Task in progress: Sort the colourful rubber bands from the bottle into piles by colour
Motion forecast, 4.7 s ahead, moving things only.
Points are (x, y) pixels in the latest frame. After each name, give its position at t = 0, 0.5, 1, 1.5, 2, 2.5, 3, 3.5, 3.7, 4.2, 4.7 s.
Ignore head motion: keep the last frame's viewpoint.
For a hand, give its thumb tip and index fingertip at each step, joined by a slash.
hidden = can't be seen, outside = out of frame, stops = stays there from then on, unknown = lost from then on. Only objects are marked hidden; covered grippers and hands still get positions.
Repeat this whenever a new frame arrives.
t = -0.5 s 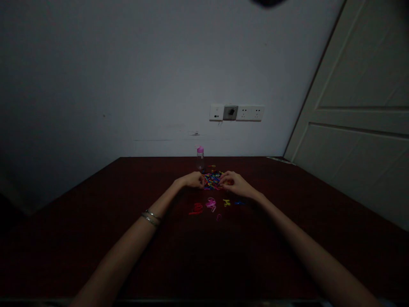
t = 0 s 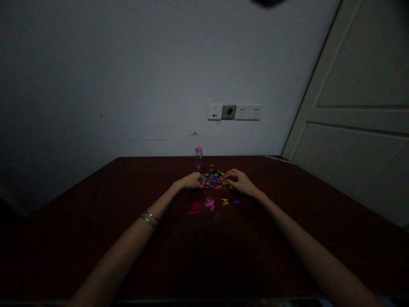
pink rubber band: (204, 184) (207, 197) hidden hidden hidden hidden hidden hidden hidden hidden hidden
red rubber band: hidden hidden (217, 189) (209, 190) (200, 202) hidden hidden hidden hidden hidden hidden
red rubber band: hidden hidden hidden hidden hidden (194, 184) (195, 198) hidden hidden hidden hidden
left hand: (201, 187)/(203, 189) (206, 196)/(207, 197) (203, 178)/(203, 181) (198, 174)/(197, 176) (194, 185)/(195, 186) (192, 185)/(193, 186) (195, 197)/(191, 199) (203, 179)/(197, 184) (207, 179)/(203, 184) (216, 177)/(212, 181) (217, 176)/(214, 180)
right hand: (227, 180)/(224, 180) (221, 189)/(219, 187) (219, 189)/(218, 189) (211, 191)/(211, 192) (203, 202)/(200, 201) (221, 182)/(219, 182) (232, 184)/(230, 184) (234, 188)/(231, 188) (233, 187)/(231, 188) (233, 186)/(231, 186) (233, 183)/(232, 184)

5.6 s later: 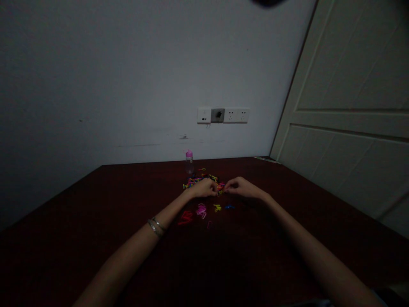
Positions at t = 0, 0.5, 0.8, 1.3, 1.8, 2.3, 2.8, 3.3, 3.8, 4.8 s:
black rubber band: hidden hidden hidden (219, 190) (245, 205) hidden hidden hidden hidden hidden
left hand: (216, 195)/(216, 195) (213, 195)/(213, 198) (215, 196)/(216, 195) (216, 193)/(219, 195) (243, 205)/(244, 203) (210, 180)/(209, 181) (200, 173)/(199, 179) (202, 172)/(202, 177) (205, 191)/(206, 191) (204, 194)/(207, 197)
right hand: (227, 192)/(224, 194) (230, 189)/(229, 190) (232, 188)/(230, 190) (234, 187)/(231, 188) (237, 185)/(234, 186) (231, 190)/(228, 189) (223, 192)/(222, 191) (219, 194)/(220, 193) (220, 198)/(218, 197) (225, 192)/(223, 195)

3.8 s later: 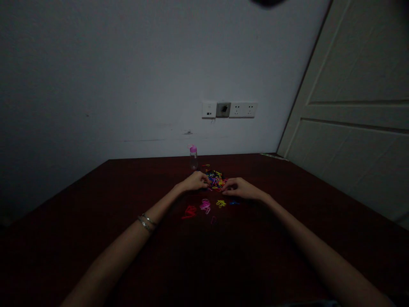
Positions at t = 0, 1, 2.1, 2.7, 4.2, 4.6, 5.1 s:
left hand: (209, 187)/(210, 187) (208, 190)/(211, 192) (201, 187)/(206, 189) (184, 170)/(187, 171) (199, 181)/(200, 180) (199, 181)/(199, 181) (202, 179)/(203, 179)
right hand: (224, 194)/(222, 193) (229, 189)/(227, 191) (228, 190)/(224, 189) (226, 189)/(226, 190) (235, 184)/(233, 186) stops

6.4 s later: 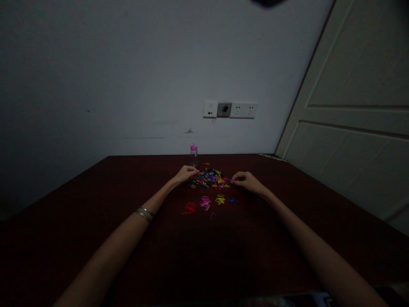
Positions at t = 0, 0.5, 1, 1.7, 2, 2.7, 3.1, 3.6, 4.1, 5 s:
blue rubber band: (230, 182) (233, 194) hidden hidden hidden hidden hidden hidden hidden hidden
yellow rubber band: hidden hidden hidden hidden (228, 186) (227, 185) (221, 196) hidden hidden hidden
blue rubber band: hidden hidden hidden hidden hidden hidden hidden (206, 185) (204, 176) (234, 199)
left hand: (200, 171)/(199, 176) (193, 169)/(193, 173) (187, 169)/(188, 172) (189, 171)/(189, 175) (190, 172)/(189, 175) (190, 169)/(190, 172) (201, 181)/(201, 182) (205, 185)/(203, 186) (203, 178)/(203, 178) (233, 199)/(235, 199)
right hand: (232, 183)/(232, 183) (237, 194)/(235, 194) (236, 186)/(233, 186) (228, 186)/(229, 187) (229, 186)/(229, 187) (227, 185)/(228, 186) (223, 197)/(222, 197) (226, 186)/(226, 188) (229, 183)/(229, 184) (236, 180)/(233, 180)

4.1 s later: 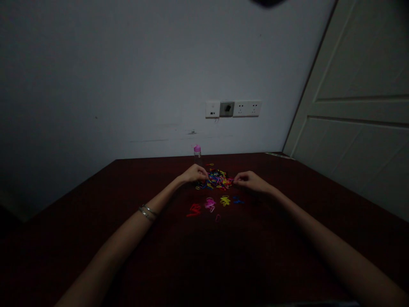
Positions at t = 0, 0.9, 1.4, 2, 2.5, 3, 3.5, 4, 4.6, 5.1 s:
blue rubber band: (208, 177) (240, 200) hidden hidden hidden hidden hidden hidden hidden hidden
pink rubber band: hidden hidden (234, 184) (231, 181) (214, 200) hidden hidden hidden hidden hidden
yellow rubber band: hidden hidden hidden hidden hidden hidden (199, 188) (206, 187) (227, 199) hidden
left hand: (207, 179)/(208, 179) (239, 199)/(241, 199) (220, 174)/(221, 173) (206, 163)/(206, 168) (208, 170)/(208, 171) (194, 185)/(197, 186) (196, 188)/(198, 189) (205, 188)/(206, 189) (225, 201)/(228, 199) (205, 171)/(206, 169)
right hand: (235, 183)/(235, 185) (241, 180)/(239, 180) (237, 185)/(235, 184) (234, 182)/(233, 182) (217, 200)/(217, 201) (222, 191)/(220, 192) (229, 183)/(228, 185) (232, 182)/(230, 183) (233, 186)/(230, 185) (231, 186)/(229, 187)

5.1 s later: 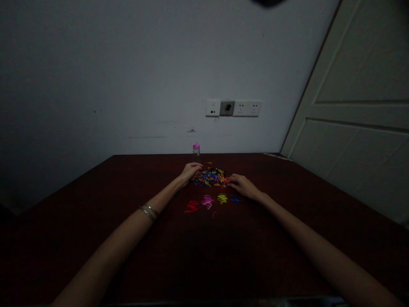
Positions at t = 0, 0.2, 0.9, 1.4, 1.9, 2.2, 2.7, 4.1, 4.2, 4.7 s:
red rubber band: hidden hidden hidden hidden hidden hidden (228, 182) (232, 178) (228, 177) (191, 201)
left hand: (203, 169)/(204, 168) (196, 168)/(196, 167) (191, 168)/(192, 168) (195, 178)/(193, 178) (191, 184)/(192, 184) (193, 184)/(194, 184) (193, 180)/(194, 181) (194, 166)/(194, 171) (191, 165)/(192, 170) (189, 166)/(191, 171)
right hand: (229, 185)/(226, 185) (229, 184)/(225, 185) (227, 189)/(223, 189) (227, 187)/(223, 188) (232, 184)/(228, 184) (232, 184)/(228, 184) (232, 184)/(228, 183) (234, 179)/(232, 180) (230, 178)/(229, 178) (196, 200)/(191, 200)

